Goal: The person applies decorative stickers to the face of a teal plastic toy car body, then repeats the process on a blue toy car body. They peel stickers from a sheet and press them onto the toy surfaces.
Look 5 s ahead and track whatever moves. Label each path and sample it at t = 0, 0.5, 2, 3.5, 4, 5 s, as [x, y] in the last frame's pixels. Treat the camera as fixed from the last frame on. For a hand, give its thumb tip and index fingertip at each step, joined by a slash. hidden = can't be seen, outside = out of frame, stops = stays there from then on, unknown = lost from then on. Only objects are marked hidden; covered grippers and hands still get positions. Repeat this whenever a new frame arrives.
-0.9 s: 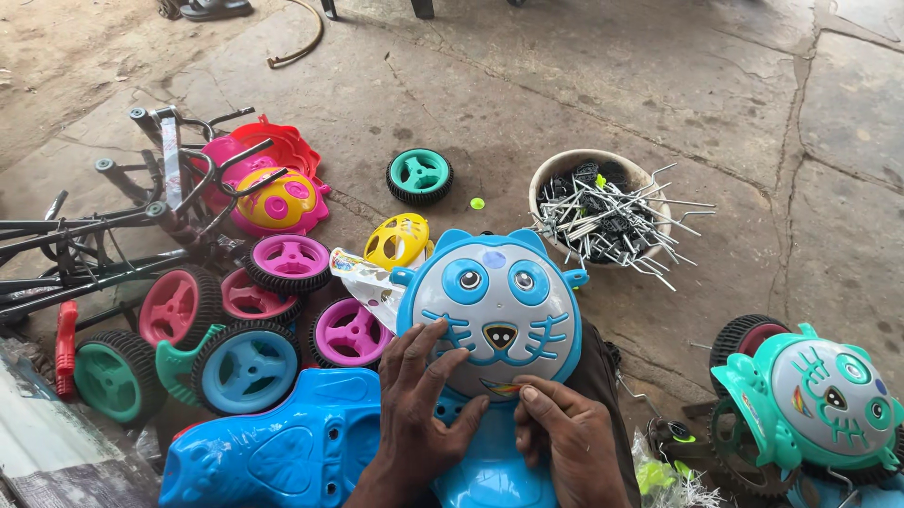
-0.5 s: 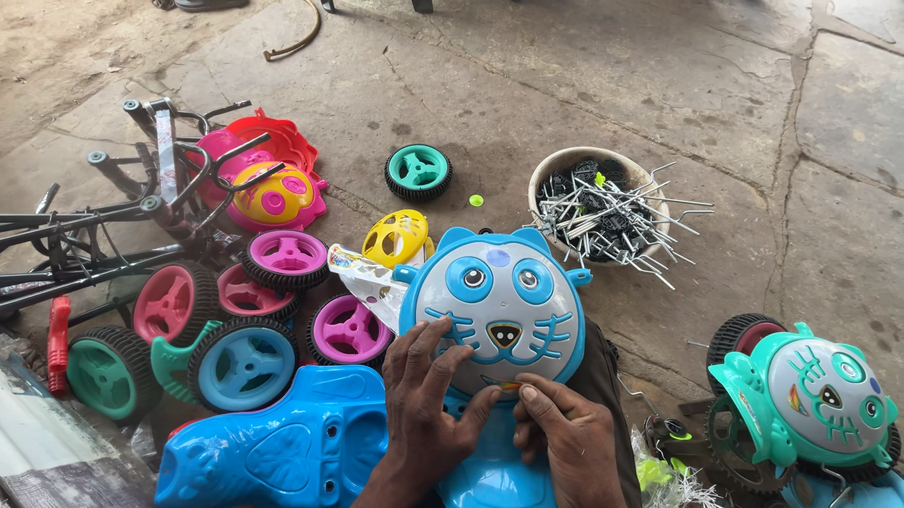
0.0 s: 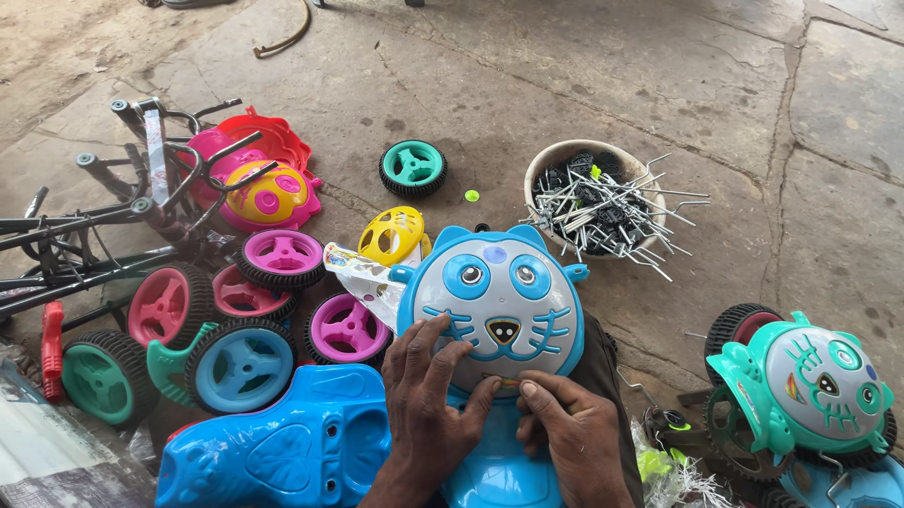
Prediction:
blue cat-face toy body: [492, 343] [514, 351] [535, 379] [610, 358] [562, 343] [595, 374]
left hand: [493, 385]/[468, 348] [492, 387]/[471, 349] [453, 373]/[416, 344] [432, 324]/[483, 298] [427, 325]/[480, 300] [434, 325]/[484, 303]
right hand: [531, 388]/[522, 379] [514, 390]/[541, 390] [586, 347]/[594, 348] [580, 379]/[579, 351] [569, 385]/[580, 360] [552, 386]/[559, 358]

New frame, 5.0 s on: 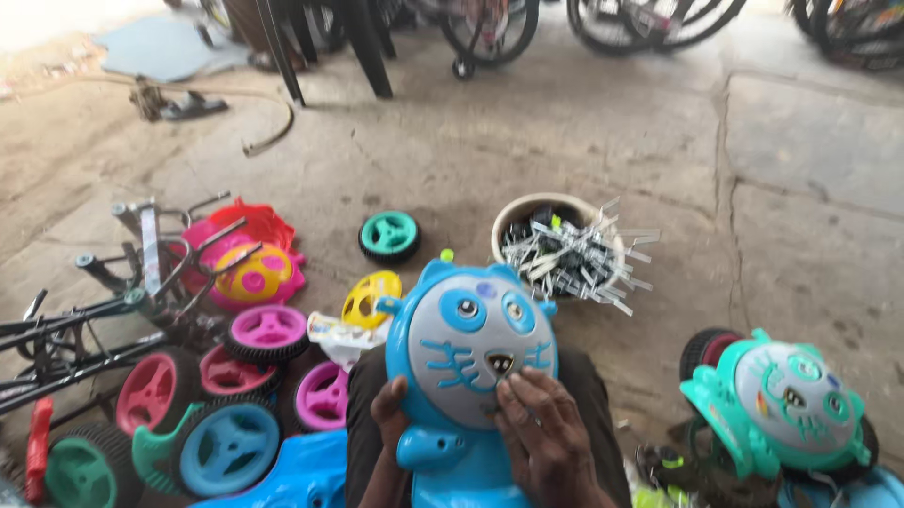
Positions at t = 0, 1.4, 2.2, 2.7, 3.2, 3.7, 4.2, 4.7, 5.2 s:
blue cat-face toy body: [472, 377] [452, 283] [451, 325] [457, 358] stops
printed sticker sheet: [342, 339] [342, 339] [366, 348] [385, 308] [464, 315] [495, 291] [471, 289] [482, 311] [483, 308]
left hand: [397, 373]/[445, 349] [417, 326]/[411, 320] [374, 320]/[368, 326] [379, 280]/[381, 266] [426, 280]/[436, 269] [436, 283]/[439, 279] [415, 263]/[417, 258] [430, 269]/[434, 264] [430, 267]/[437, 261]
right hand: [506, 418]/[505, 389] [489, 318]/[484, 306] [491, 335]/[485, 324] [497, 306]/[502, 302] [524, 280]/[493, 285] [555, 271]/[532, 255] [514, 289]/[509, 272] [523, 292]/[529, 273] [526, 284]/[522, 271]

